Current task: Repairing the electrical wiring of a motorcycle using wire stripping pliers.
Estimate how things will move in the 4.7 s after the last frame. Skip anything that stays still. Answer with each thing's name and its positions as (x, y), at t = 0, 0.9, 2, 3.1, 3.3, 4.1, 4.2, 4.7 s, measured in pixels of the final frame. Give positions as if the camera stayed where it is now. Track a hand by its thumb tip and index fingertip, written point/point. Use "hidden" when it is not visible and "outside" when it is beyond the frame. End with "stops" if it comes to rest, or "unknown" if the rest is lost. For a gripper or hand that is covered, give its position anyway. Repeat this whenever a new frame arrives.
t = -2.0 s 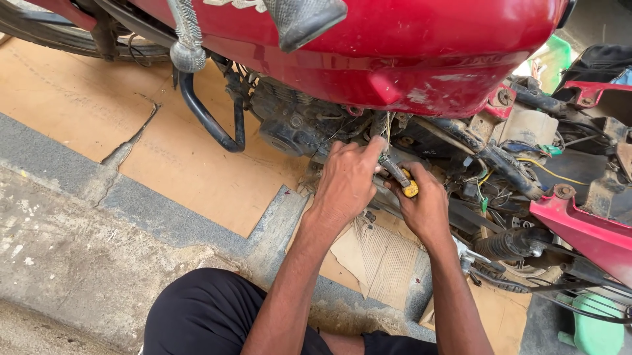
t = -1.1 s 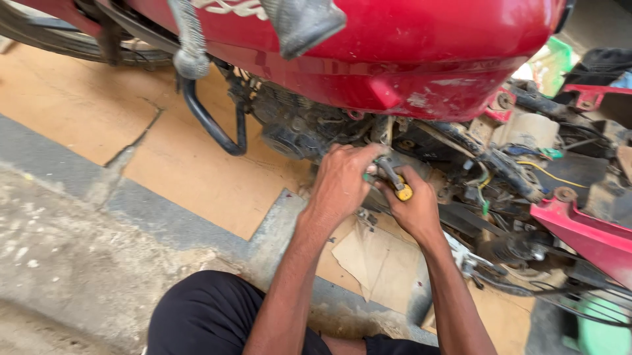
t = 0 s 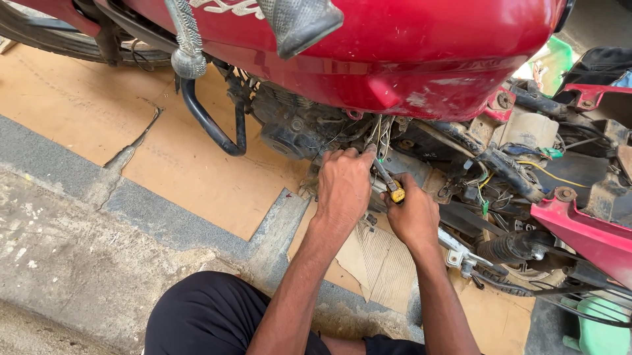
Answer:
thin electrical wires: (378, 138) (380, 141) (390, 143) (383, 140) stops
left hand: (361, 168)/(370, 146) (367, 176)/(375, 147) (378, 175)/(390, 149) (375, 176)/(381, 148) (375, 177)/(377, 148) (367, 169)/(373, 145) stops
right hand: (381, 195)/(395, 183) (377, 194)/(385, 190) (374, 188)/(380, 173) (372, 197)/(387, 189) (375, 195)/(396, 189) (385, 190)/(408, 187) (383, 189)/(406, 184) (369, 197)/(376, 194)

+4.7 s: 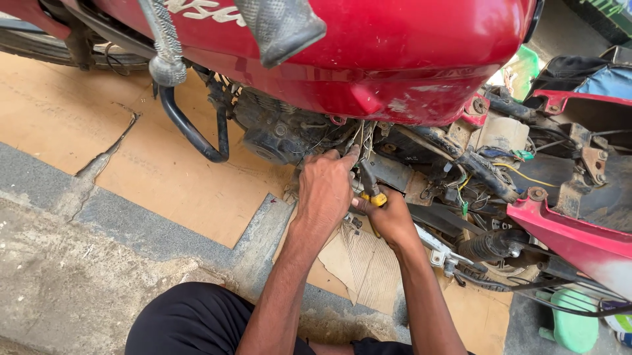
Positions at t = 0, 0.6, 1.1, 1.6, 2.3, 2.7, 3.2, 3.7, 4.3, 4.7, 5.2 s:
yellow-handled pliers: (374, 196) (376, 189) (370, 200) (373, 202) (388, 194) (402, 188) (387, 194) (374, 192) (375, 190) (375, 187) (371, 194)
left hand: (346, 170)/(353, 146) (345, 172)/(352, 145) (343, 176)/(356, 147) (342, 178)/(343, 165) (354, 163)/(349, 165) (356, 166)/(353, 167) (336, 164)/(341, 161) (332, 171)/(332, 165) (332, 166)/(331, 157) (331, 170)/(332, 144) (335, 171)/(337, 151)
right hand: (352, 199)/(358, 196) (357, 194)/(383, 186) (351, 206)/(352, 205) (353, 203)/(355, 202) (369, 193)/(388, 189) (399, 200)/(414, 171) (395, 199)/(403, 179) (351, 202)/(371, 195) (353, 201)/(377, 194) (355, 199)/(377, 193) (347, 206)/(361, 198)

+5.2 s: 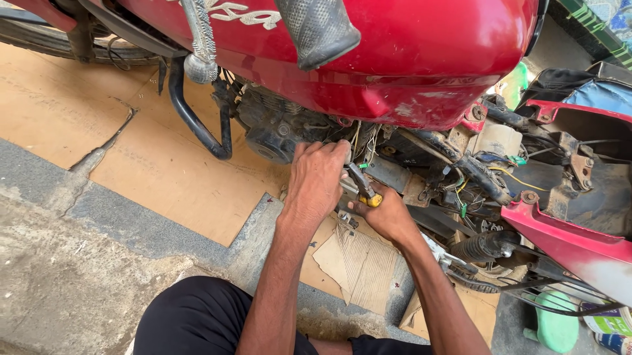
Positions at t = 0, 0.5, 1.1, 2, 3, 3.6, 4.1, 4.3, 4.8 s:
yellow-handled pliers: (369, 196) (346, 216) (359, 261) (340, 274) (337, 272) (332, 276) (351, 222) (360, 209) (364, 200)
thin electrical wires: (354, 142) (351, 144) (349, 143) (353, 152) (360, 151) (362, 153) (370, 154) (373, 156) (367, 151)
left hand: (337, 173)/(340, 153) (333, 182)/(337, 165) (329, 183)/(334, 165) (348, 177)/(346, 170) (353, 179)/(354, 169) (356, 176)/(351, 167) (360, 179)/(361, 169) (365, 179)/(362, 169) (361, 180)/(356, 171)
right hand: (347, 208)/(359, 200) (328, 225)/(329, 221) (343, 254)/(346, 255) (326, 269)/(327, 275) (322, 276)/(325, 276) (320, 281)/(323, 274) (343, 234)/(337, 212) (352, 219)/(343, 201) (355, 211)/(351, 197)

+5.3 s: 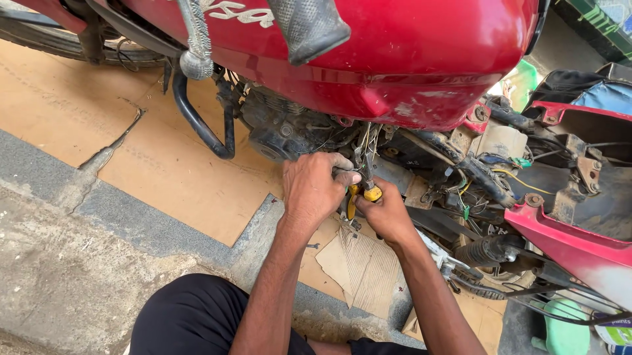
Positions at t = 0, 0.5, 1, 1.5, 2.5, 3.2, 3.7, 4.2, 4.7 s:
yellow-handled pliers: (366, 191) (365, 191) (362, 192) (362, 193) (356, 193) (357, 193) (356, 195) (357, 196) (354, 201)
thin electrical wires: (362, 146) (360, 144) (360, 145) (358, 145) (352, 140) stops
left hand: (357, 176)/(348, 171) (352, 174)/(346, 173) (349, 175)/(345, 174) (353, 180)/(345, 176) (338, 177)/(335, 171) stops
right hand: (354, 199)/(351, 188) (343, 196)/(345, 180) (341, 197)/(343, 184) (339, 195)/(341, 184) (340, 199)/(336, 188) (340, 196)/(343, 187) (339, 201)/(337, 194) (342, 209)/(343, 194) (338, 215)/(338, 206)

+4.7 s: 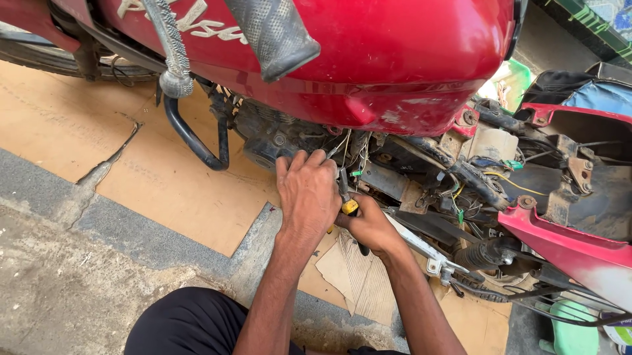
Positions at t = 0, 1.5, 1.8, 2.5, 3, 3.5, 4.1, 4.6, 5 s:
yellow-handled pliers: (348, 204) (352, 197) (377, 188) (358, 208) (394, 188) (360, 212) (362, 209) (351, 212) (353, 214)
thin electrical wires: (340, 147) (339, 144) (331, 147) (336, 146) (337, 150) (349, 155) (353, 154) (350, 150) (346, 148)
left hand: (330, 184)/(328, 178) (334, 190)/(329, 177) (324, 185)/(321, 174) (329, 184)/(327, 178) (334, 188)/(330, 181) (336, 182)/(333, 183) (343, 188)/(338, 185) (335, 188)/(334, 181) (331, 185)/(329, 181)
right hand: (332, 219)/(332, 210) (344, 209)/(349, 204) (355, 194)/(360, 203) (341, 220)/(358, 221) (368, 193)/(378, 199) (343, 219)/(351, 204) (340, 214)/(346, 198) (330, 220)/(329, 210) (332, 220)/(338, 203)

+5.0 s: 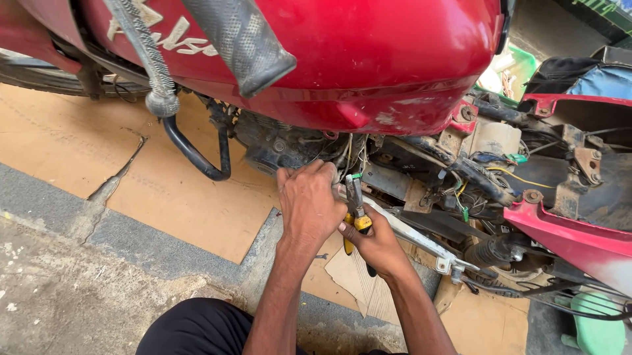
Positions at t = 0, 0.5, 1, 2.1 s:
yellow-handled pliers: (357, 219) (363, 217) (366, 213) (347, 230)
thin electrical wires: (345, 155) (345, 152) (341, 150) (347, 169)
left hand: (332, 193)/(329, 189) (335, 191)/(337, 186) (334, 189)/(338, 185) (366, 212)/(345, 214)
right hand: (337, 226)/(342, 209) (344, 225)/(351, 212) (350, 223)/(365, 214) (329, 240)/(330, 241)

